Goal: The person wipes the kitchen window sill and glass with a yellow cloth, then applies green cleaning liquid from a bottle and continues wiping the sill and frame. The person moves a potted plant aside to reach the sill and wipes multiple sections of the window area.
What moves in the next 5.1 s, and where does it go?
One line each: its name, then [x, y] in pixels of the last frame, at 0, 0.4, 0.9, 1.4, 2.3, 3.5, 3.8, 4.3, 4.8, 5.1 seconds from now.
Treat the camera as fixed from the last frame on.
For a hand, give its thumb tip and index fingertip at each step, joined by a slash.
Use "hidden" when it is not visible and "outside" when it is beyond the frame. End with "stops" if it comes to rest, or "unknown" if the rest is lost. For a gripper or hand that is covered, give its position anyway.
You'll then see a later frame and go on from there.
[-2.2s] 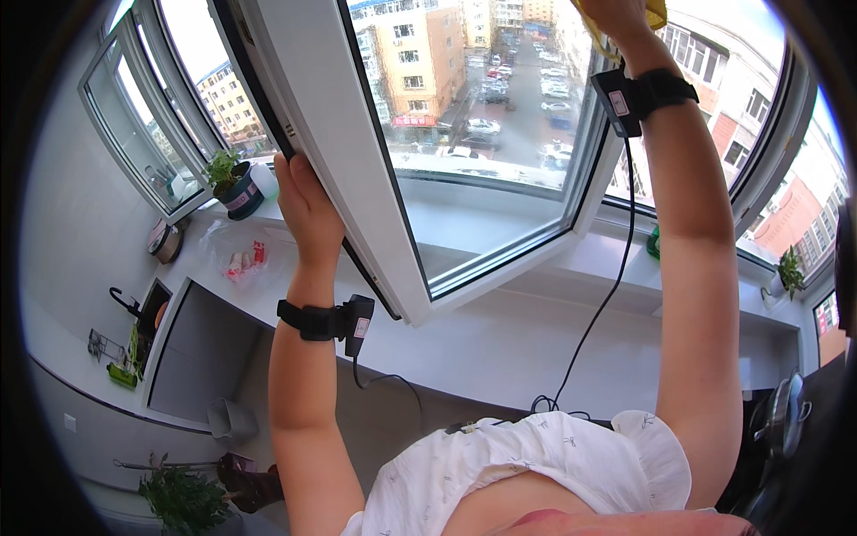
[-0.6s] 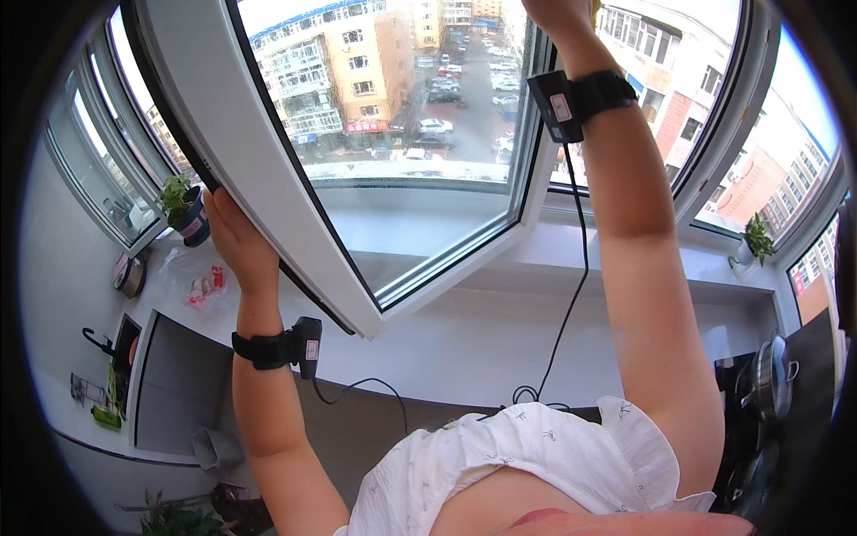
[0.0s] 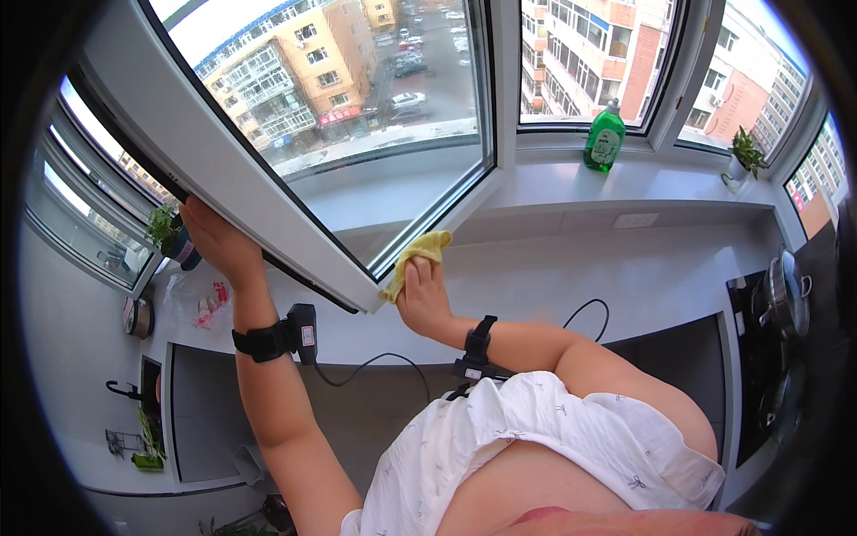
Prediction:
yellow cloth: [418, 255] [497, 205] [549, 167] [547, 193] [701, 186] [573, 172] [663, 170] [557, 190] [695, 188] [647, 198]
green cleaning liquid bottle: [604, 138] [604, 138] [604, 138] [604, 138] [611, 148] [557, 183] [535, 223] [556, 211] [599, 188] [696, 147]
white-framed glass window sash: [341, 114] [349, 119] [334, 120] [327, 106] [375, 124] stops
left hand: [198, 196]/[213, 191] [197, 194]/[215, 193] [213, 202]/[198, 196] [194, 230]/[174, 229] [585, 165]/[588, 144] [553, 209]/[530, 188] [532, 251]/[504, 230] [548, 239]/[526, 211] [594, 214]/[570, 186] [683, 168]/[677, 143]
right hand: [400, 286]/[404, 262] [506, 194]/[526, 177] [526, 177]/[538, 162] [542, 207]/[535, 195] [704, 191]/[701, 182] [563, 184]/[556, 177] [658, 179]/[657, 168] [552, 207]/[539, 198] [673, 175]/[682, 168] [610, 188]/[608, 172]

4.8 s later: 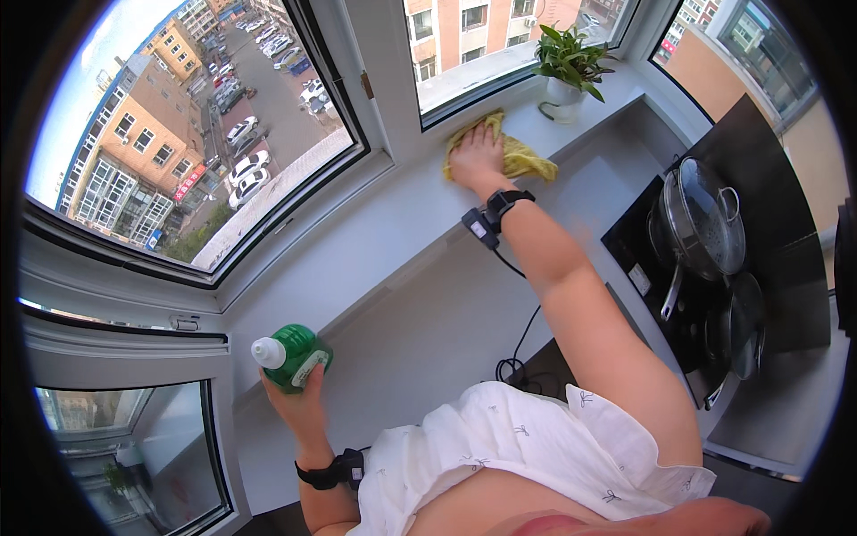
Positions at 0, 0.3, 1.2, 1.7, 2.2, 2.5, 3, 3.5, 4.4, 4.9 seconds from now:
yellow cloth: [502, 147] [419, 231] [333, 273] [236, 292] [216, 311] [235, 307] [224, 297] [361, 188] [376, 207] [409, 205]
green cleaning liquid bottle: [292, 356] [436, 141] [484, 122] stops
left hand: [319, 365]/[277, 347] [435, 183]/[407, 146] [280, 460]/[270, 454] outside outside/[206, 528] outside/[207, 528] outside/[209, 526] outside/[206, 527] outside/[209, 529] outside/[213, 533]
right hand: [458, 151]/[472, 128] [347, 272]/[340, 243] [326, 295]/[309, 267] [253, 282]/[245, 275] [255, 288]/[241, 277] [258, 277]/[245, 266] [261, 284]/[246, 278] [384, 174]/[386, 150] [395, 162]/[395, 154] [413, 187]/[425, 167]

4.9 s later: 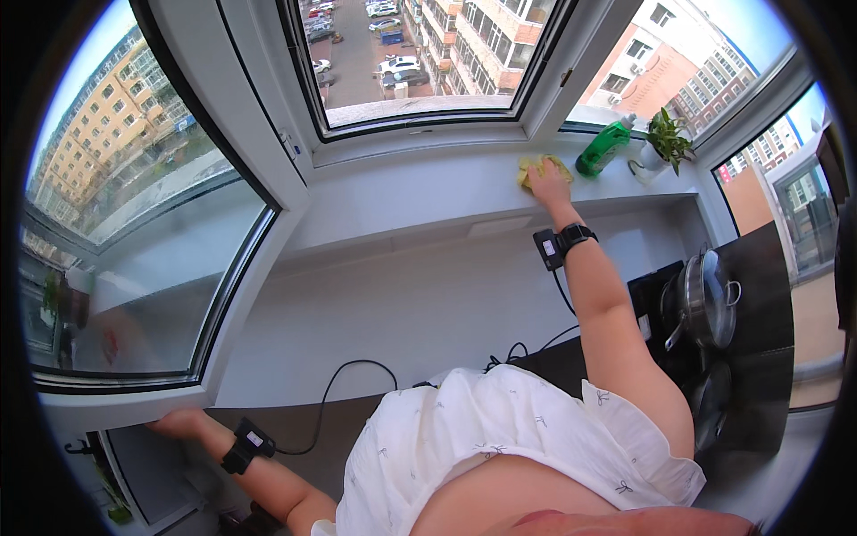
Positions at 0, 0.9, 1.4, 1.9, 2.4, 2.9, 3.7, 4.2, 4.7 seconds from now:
yellow cloth: [538, 170] [499, 176] [499, 176] [499, 176] [499, 176] [499, 176] [394, 140] [329, 151] [358, 163]
green cleaning liquid bottle: [604, 147] [413, 142] [370, 142] [565, 122] [602, 147] stops
white-framed glass window sash: [147, 234] [124, 241] [125, 257] [125, 255] [124, 248] [119, 248] [123, 250] [132, 259] [139, 259]
right hand: [525, 166]/[537, 159] [438, 167]/[430, 115] [397, 164]/[389, 116] [544, 126]/[572, 110] [569, 163]/[596, 153] [522, 148]/[531, 149] [398, 151]/[398, 144] [335, 158]/[330, 155] [350, 160]/[339, 154]

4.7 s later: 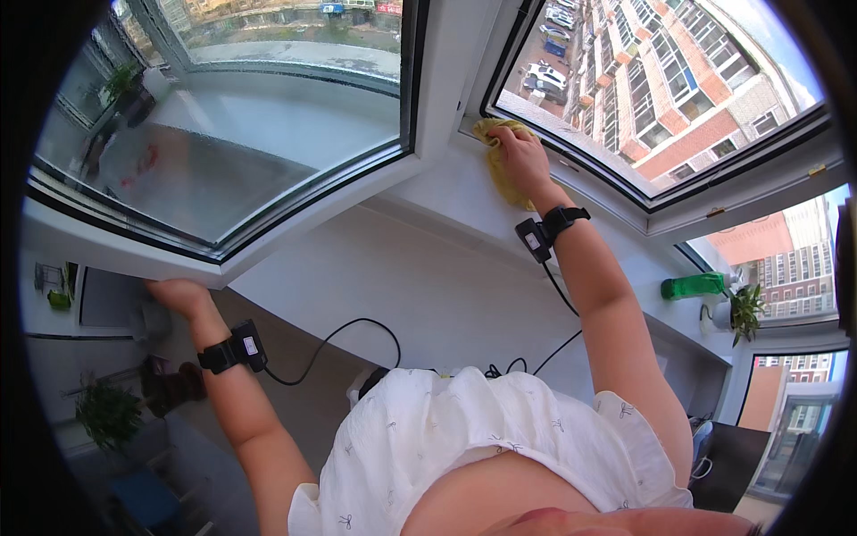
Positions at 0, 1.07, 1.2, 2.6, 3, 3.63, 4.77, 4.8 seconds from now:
yellow cloth: [501, 155] [495, 131] [503, 162] [486, 157] [529, 186] [519, 179] [497, 168] [496, 172]
right hand: [493, 145]/[486, 133] [493, 147]/[481, 129] [500, 148]/[491, 132] [486, 121]/[496, 77] [468, 143]/[471, 133] [507, 162]/[517, 146] [473, 146]/[462, 132] [476, 147]/[464, 131]

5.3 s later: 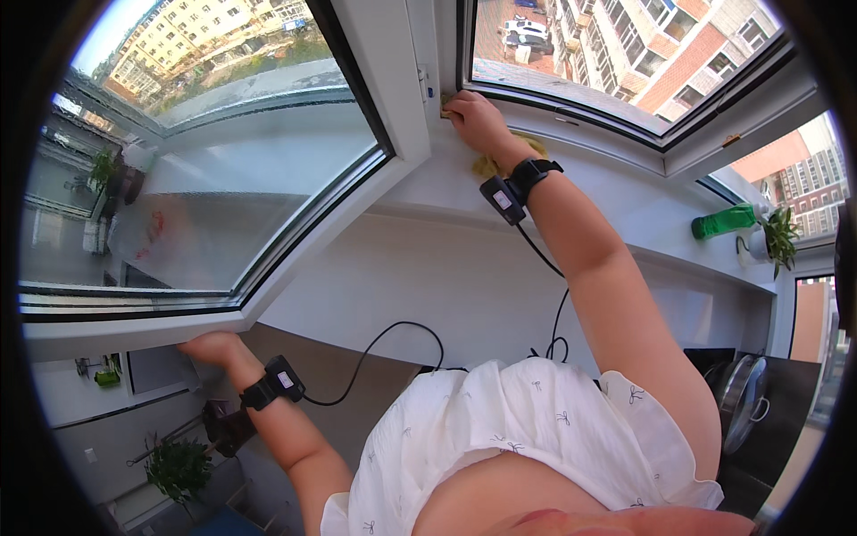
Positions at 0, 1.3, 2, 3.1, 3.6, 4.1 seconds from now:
yellow cloth: [495, 147] [477, 143] [480, 137] [466, 141] [492, 144] [609, 170]
white-framed glass window sash: [205, 157] [187, 141] [198, 147] [210, 165] [201, 139] [177, 140]
left hand: [171, 323]/[171, 301] [172, 319]/[168, 296] [176, 324]/[174, 301] [175, 326]/[174, 302] [171, 323]/[170, 297] [217, 339]/[194, 327]
right hand: [466, 112]/[459, 108] [491, 133]/[497, 127] [486, 100]/[480, 91] [471, 128]/[459, 111] [500, 143]/[500, 119] [617, 156]/[617, 146]

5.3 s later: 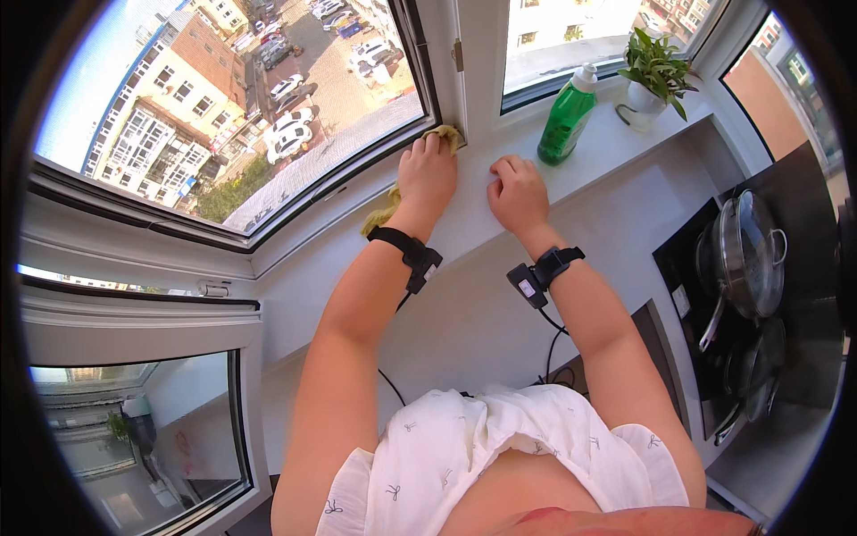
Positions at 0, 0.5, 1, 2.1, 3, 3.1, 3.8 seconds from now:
yellow cloth: [415, 172] [431, 162] [413, 189] [442, 144] [415, 178] [448, 137] [454, 139]
left hand: [451, 160]/[447, 144] [461, 158]/[455, 141] [403, 173]/[398, 166] [443, 162]/[441, 144] [451, 155]/[449, 136] [438, 162]/[438, 145] [442, 165]/[447, 144]

